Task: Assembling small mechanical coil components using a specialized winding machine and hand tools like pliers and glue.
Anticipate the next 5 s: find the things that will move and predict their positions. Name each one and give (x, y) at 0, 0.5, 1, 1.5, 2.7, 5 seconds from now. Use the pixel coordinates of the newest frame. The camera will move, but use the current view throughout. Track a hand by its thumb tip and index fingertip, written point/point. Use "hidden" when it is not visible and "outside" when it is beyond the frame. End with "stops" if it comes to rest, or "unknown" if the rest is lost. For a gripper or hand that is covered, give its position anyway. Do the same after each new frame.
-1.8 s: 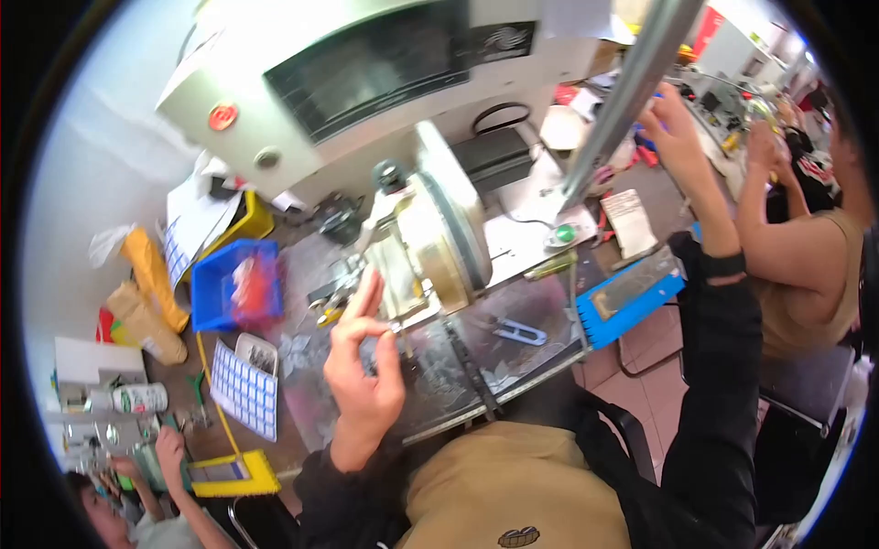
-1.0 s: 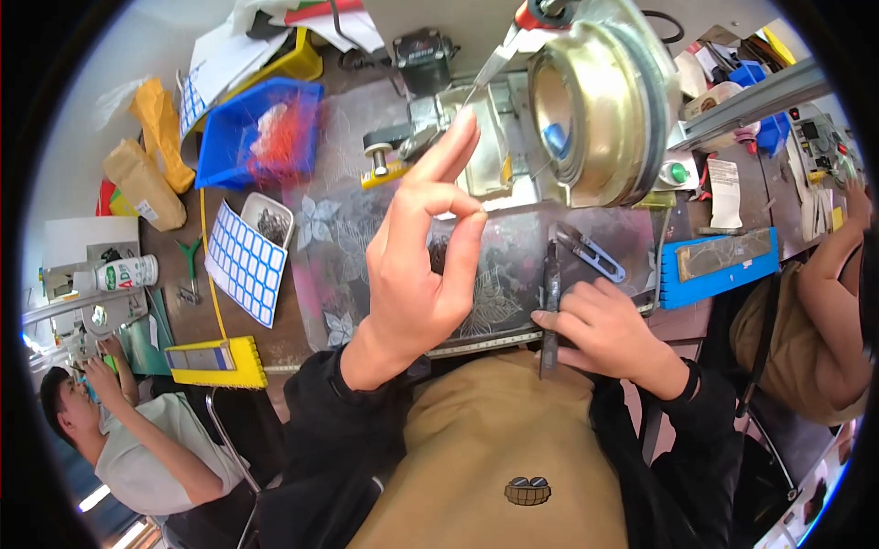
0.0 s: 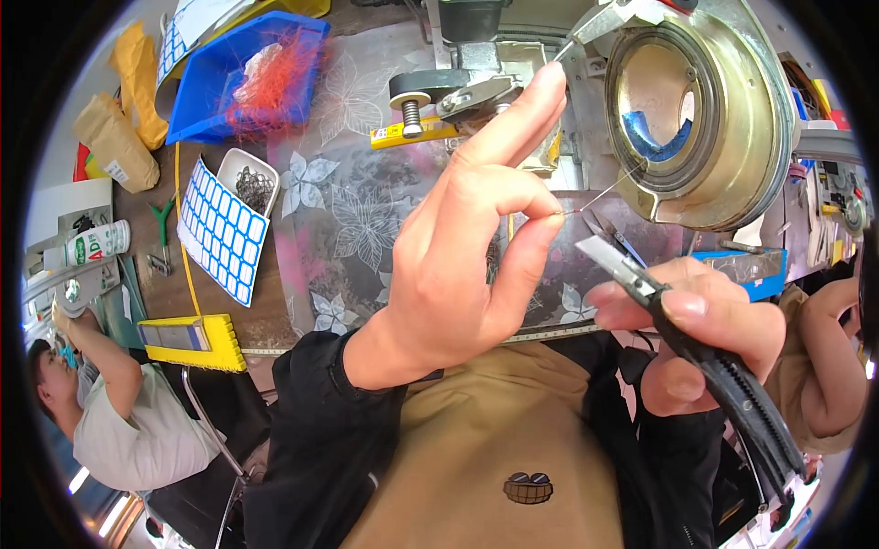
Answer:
black utility knife: (707, 364) (658, 325) (634, 337) (633, 360) (628, 379) (563, 278)
left hand: (551, 212)/(546, 193) (550, 216)/(537, 194) (543, 190)/(533, 187) (550, 222)/(532, 202) (552, 230)/(548, 222) (475, 83)/(474, 68)
right hand: (633, 399)/(670, 290) (597, 366)/(641, 250) (552, 372)/(614, 274) (539, 397)/(613, 300) (534, 320)/(586, 289) (616, 272)/(617, 247)

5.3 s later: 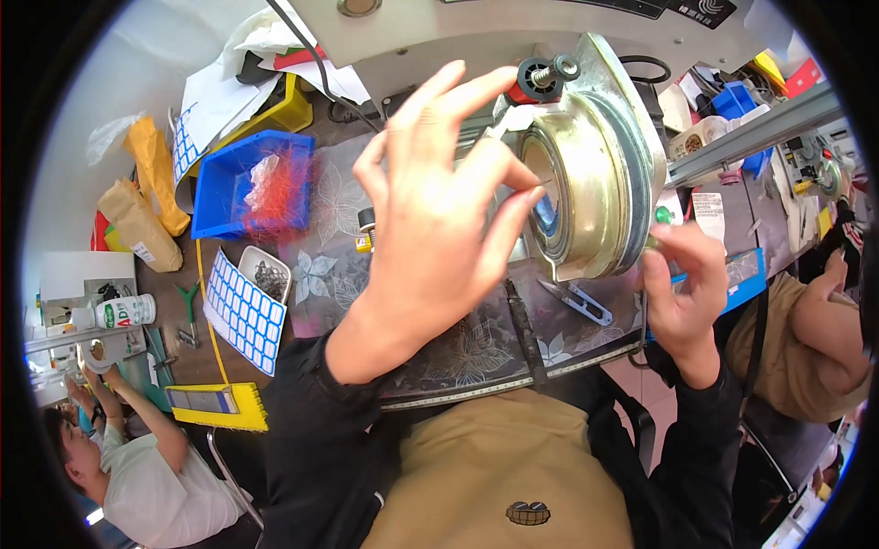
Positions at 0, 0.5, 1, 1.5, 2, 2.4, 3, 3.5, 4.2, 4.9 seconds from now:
left hand: (511, 196)/(511, 191) (537, 182)/(529, 160) (538, 195)/(519, 172) (515, 168)/(510, 154) (534, 258)/(561, 252) (603, 401)/(649, 370) (594, 381)/(648, 340) (599, 378)/(650, 338) unknown
right hand: (638, 254)/(652, 233) (595, 214)/(592, 146) (588, 198)/(580, 161) (778, 286)/(776, 278) (790, 365)/(784, 360) (662, 348)/(661, 348) (653, 346)/(652, 348) (655, 345)/(651, 345) (649, 352)/(655, 348) (659, 344)/(665, 342)

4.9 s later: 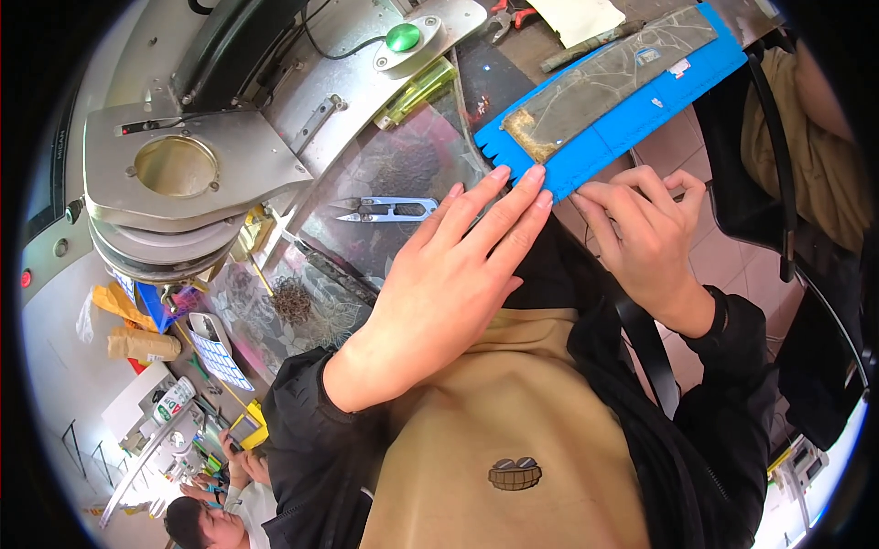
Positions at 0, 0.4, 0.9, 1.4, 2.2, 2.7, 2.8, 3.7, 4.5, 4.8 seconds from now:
right hand: (587, 199)/(590, 196) (579, 203)/(588, 197) (574, 203)/(584, 202) (569, 205)/(583, 205) (576, 219)/(591, 219) (568, 210)/(601, 222) (566, 213)/(599, 223) (561, 201)/(594, 211) (682, 220)/(702, 229) (585, 313)/(585, 294)

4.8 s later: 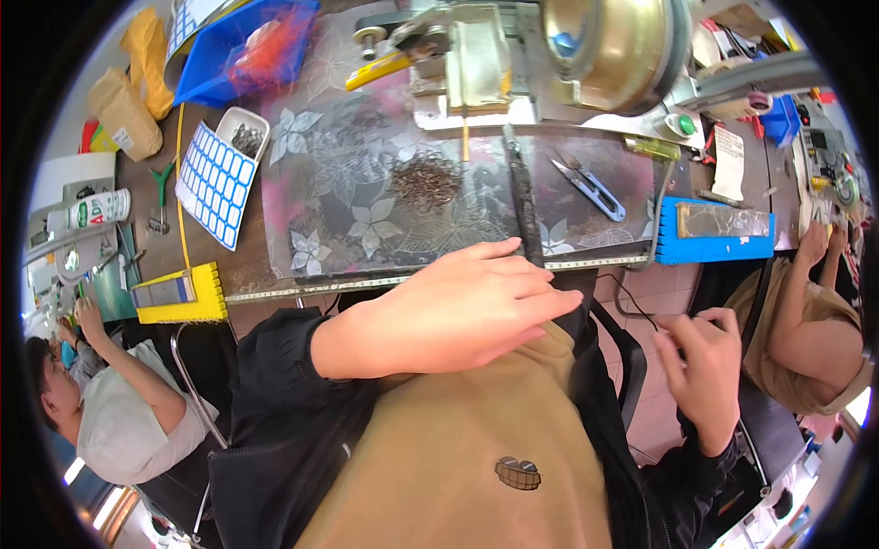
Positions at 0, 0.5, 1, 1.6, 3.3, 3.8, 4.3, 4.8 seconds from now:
left hand: (528, 334)/(569, 298) (401, 268)/(414, 235) (404, 219)/(403, 207) (404, 224)/(408, 216) (405, 167)/(421, 142) (467, 28)/(463, 26) (428, 38)/(434, 50) (306, 60)/(328, 75)
right hand: (664, 334)/(669, 322) (485, 267)/(447, 216) (476, 267)/(439, 219) (481, 261)/(446, 218) (482, 196)/(496, 211) unknown

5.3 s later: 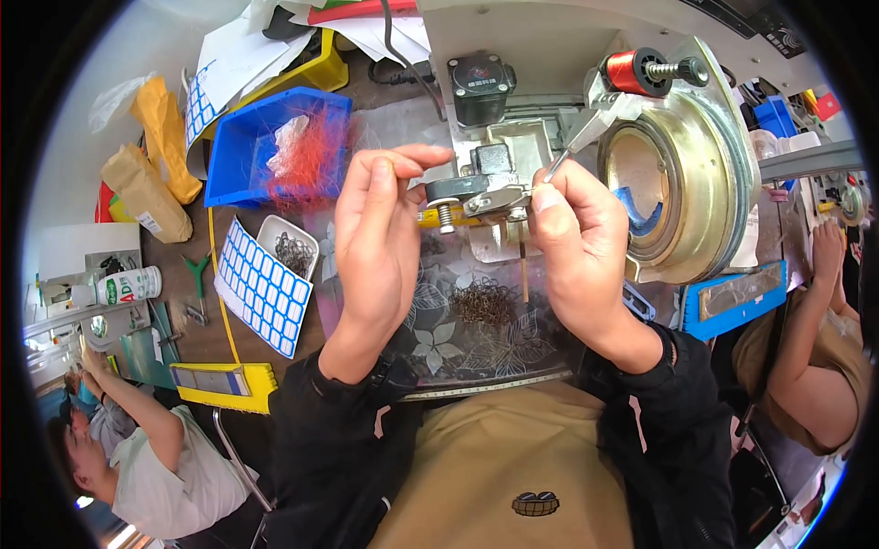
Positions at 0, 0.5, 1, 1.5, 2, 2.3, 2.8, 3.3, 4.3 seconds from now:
left hand: (378, 163)/(417, 170) (400, 172)/(433, 124) (398, 198)/(419, 113) (406, 183)/(432, 123) (408, 176)/(426, 161) (412, 173)/(424, 160) (413, 179)/(424, 167) (385, 180)/(386, 167) (539, 414)/(541, 414)
right hand: (528, 191)/(536, 223) (529, 192)/(534, 226) (537, 193)/(542, 219) (523, 285)/(523, 275) unknown

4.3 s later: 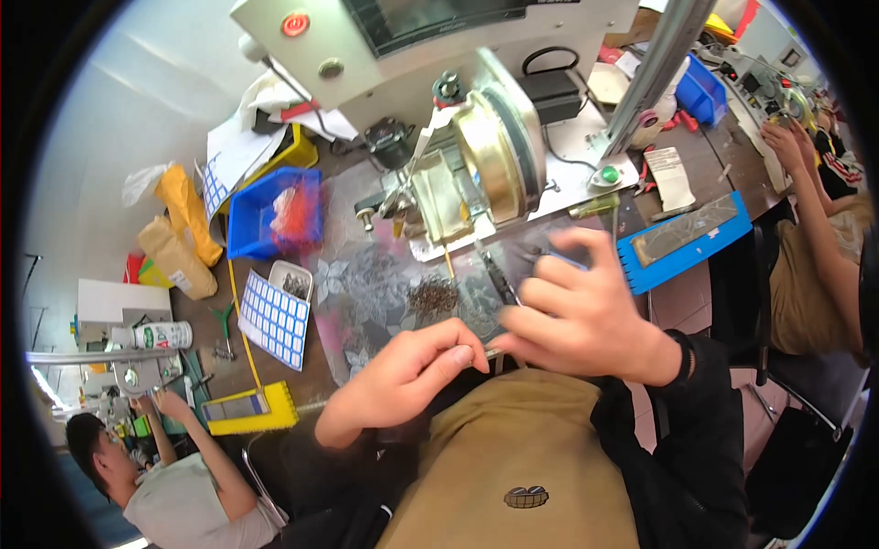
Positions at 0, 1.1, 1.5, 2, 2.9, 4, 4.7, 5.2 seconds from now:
left hand: (467, 353)/(479, 361) (449, 317)/(447, 332) (504, 309)/(509, 313) (415, 228)/(430, 213) (430, 191)/(443, 159) (348, 230)/(349, 222) (362, 245)/(363, 228) (357, 245)/(361, 237)
right hand: (504, 341)/(527, 317) (723, 337)/(721, 323) (528, 339)/(520, 286) (621, 153)/(621, 151) (524, 177)/(514, 158) (580, 148)/(587, 159) (622, 124)/(637, 148) (672, 128)/(683, 155)

